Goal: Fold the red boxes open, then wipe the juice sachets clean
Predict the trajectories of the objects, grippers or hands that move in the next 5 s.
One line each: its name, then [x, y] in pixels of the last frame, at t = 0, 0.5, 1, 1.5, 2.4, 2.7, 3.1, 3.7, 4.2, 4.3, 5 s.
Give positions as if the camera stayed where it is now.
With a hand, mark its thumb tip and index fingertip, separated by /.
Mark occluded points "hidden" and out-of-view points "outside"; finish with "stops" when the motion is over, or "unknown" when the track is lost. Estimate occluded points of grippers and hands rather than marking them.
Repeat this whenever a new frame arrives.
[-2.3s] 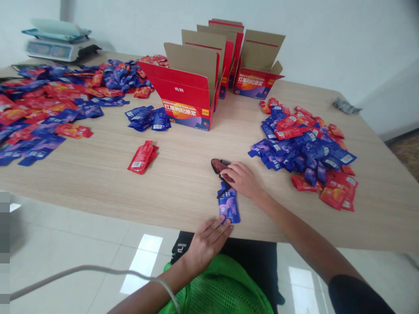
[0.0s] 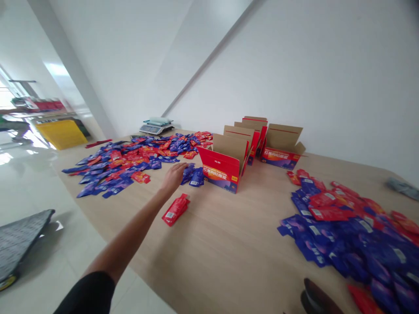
brown-lensed sunglasses: hidden hidden outside outside outside outside outside outside [292, 294] [261, 294] outside
blue juice sachet: hidden hidden hidden hidden hidden [307, 234] [274, 267] [256, 295] [255, 298] [247, 306] [255, 291]
left hand: [184, 169]/[190, 165] [191, 182]/[196, 175] [200, 184]/[200, 185] [320, 262]/[317, 257] [325, 260]/[320, 247] [317, 256]/[311, 248] [270, 259]/[268, 248] outside/[253, 287] outside outside outside

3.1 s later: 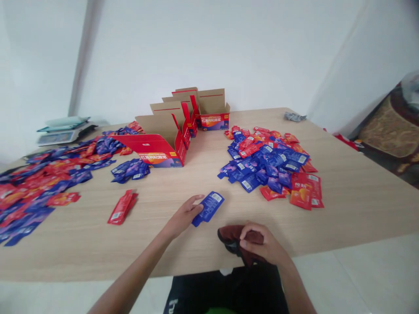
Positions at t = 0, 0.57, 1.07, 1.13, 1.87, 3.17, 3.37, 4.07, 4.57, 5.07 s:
brown-lensed sunglasses: [240, 239] [242, 237] [213, 216] [196, 229] [187, 252] [185, 245] [195, 227] [194, 233] [184, 245] [198, 200]
blue juice sachet: [209, 207] [204, 232] [202, 234] [197, 243] [201, 230] [201, 228] [199, 241] [196, 242] [200, 228] [200, 235]
left hand: [203, 203]/[206, 197] [202, 249]/[201, 229] [200, 282]/[205, 268] [198, 282]/[206, 267] [195, 282]/[204, 270] [194, 279]/[204, 270] [193, 279]/[204, 268] [194, 279]/[204, 268] [195, 278]/[203, 273] [194, 279]/[204, 267]
right hand: [241, 242]/[241, 240] [243, 238]/[246, 235] [212, 223]/[213, 218] [200, 238]/[199, 235] [192, 258]/[190, 258] [191, 251]/[186, 252] [197, 235]/[194, 236] [197, 241]/[194, 241] [190, 253]/[184, 251] [198, 204]/[196, 203]

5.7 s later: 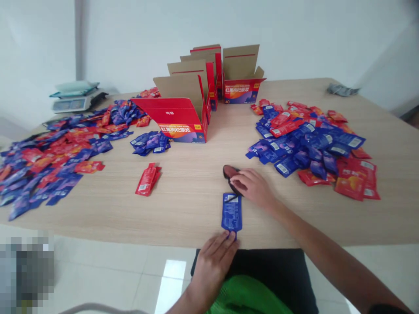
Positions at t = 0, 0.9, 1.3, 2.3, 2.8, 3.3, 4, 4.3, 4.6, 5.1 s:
brown-lensed sunglasses: [234, 179] [291, 202] hidden hidden hidden [280, 209] [293, 240] [295, 241] [299, 244] [298, 244]
blue juice sachet: [232, 212] [232, 227] [152, 169] [147, 143] [146, 145] hidden hidden hidden hidden hidden
blue juice sachet: [287, 166] [287, 166] [287, 166] [287, 166] [287, 166] [287, 166] [284, 163] [284, 163] [269, 183] [249, 216]
left hand: [232, 253]/[241, 243] [230, 254]/[237, 242] [143, 176]/[141, 179] [141, 137]/[143, 139] [146, 144]/[144, 146] [211, 161]/[207, 169] [291, 172]/[287, 160] [286, 171]/[283, 165] [264, 182]/[262, 175] [244, 225]/[245, 207]
right hand: [235, 184]/[232, 183] [292, 201]/[292, 197] unknown

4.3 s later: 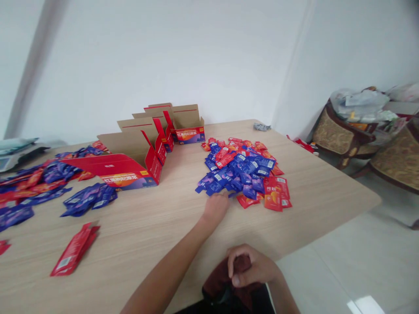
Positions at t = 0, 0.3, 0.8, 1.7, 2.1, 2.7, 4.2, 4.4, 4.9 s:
brown-lensed sunglasses: [227, 278] [228, 280] [228, 280] [183, 244] [174, 267] [179, 237] [171, 261] [179, 274] [187, 210]
blue juice sachet: [224, 194] [208, 219] [191, 262] [190, 269] [189, 259] [190, 268] [188, 262] [188, 256] [189, 263]
left hand: [227, 201]/[225, 196] [202, 219]/[204, 211] [186, 276]/[188, 252] outside/[198, 299] outside/[198, 302] outside/[198, 298] [186, 313]/[198, 299] [187, 313]/[198, 300] outside/[197, 295]
right hand: [236, 291]/[230, 278] [237, 293]/[233, 282] [235, 286]/[234, 280] [183, 253]/[182, 251] [180, 270]/[176, 266] [180, 249]/[175, 245] [177, 266]/[172, 265] [182, 282]/[178, 284] [188, 216]/[186, 214]

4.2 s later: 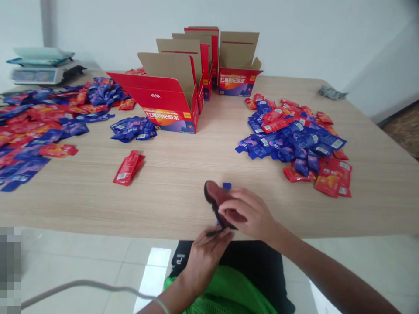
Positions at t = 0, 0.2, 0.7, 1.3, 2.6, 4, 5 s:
brown-lensed sunglasses: [221, 204] [221, 215] [234, 164] [282, 196] [284, 195] [218, 197] [234, 172]
blue juice sachet: [227, 208] [227, 204] [227, 209] [228, 213] [223, 215] [217, 219] [220, 213]
left hand: [225, 243]/[234, 237] [227, 244]/[235, 238] [227, 245]/[235, 234] [221, 236]/[234, 222] [215, 236]/[212, 209] [213, 250]/[223, 238] [213, 249]/[223, 237]
right hand: [226, 210]/[222, 208] [223, 222]/[220, 222] [234, 170]/[231, 167] [282, 195]/[285, 193] [284, 195]/[287, 191] [220, 204]/[217, 203] [233, 178]/[230, 175]

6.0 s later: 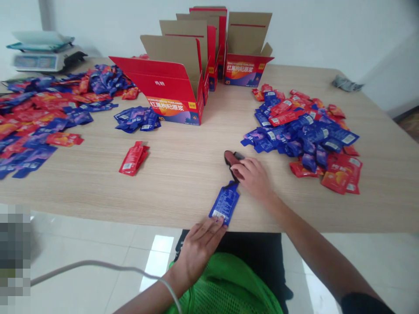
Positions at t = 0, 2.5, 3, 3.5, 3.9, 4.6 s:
brown-lensed sunglasses: [234, 166] hidden hidden hidden [281, 226] [282, 223]
blue juice sachet: [225, 205] [129, 118] hidden hidden hidden hidden
left hand: [218, 238]/[228, 228] [134, 125]/[138, 121] [157, 138]/[157, 140] [265, 181]/[262, 182] [275, 155]/[276, 142] [263, 152]/[261, 145]

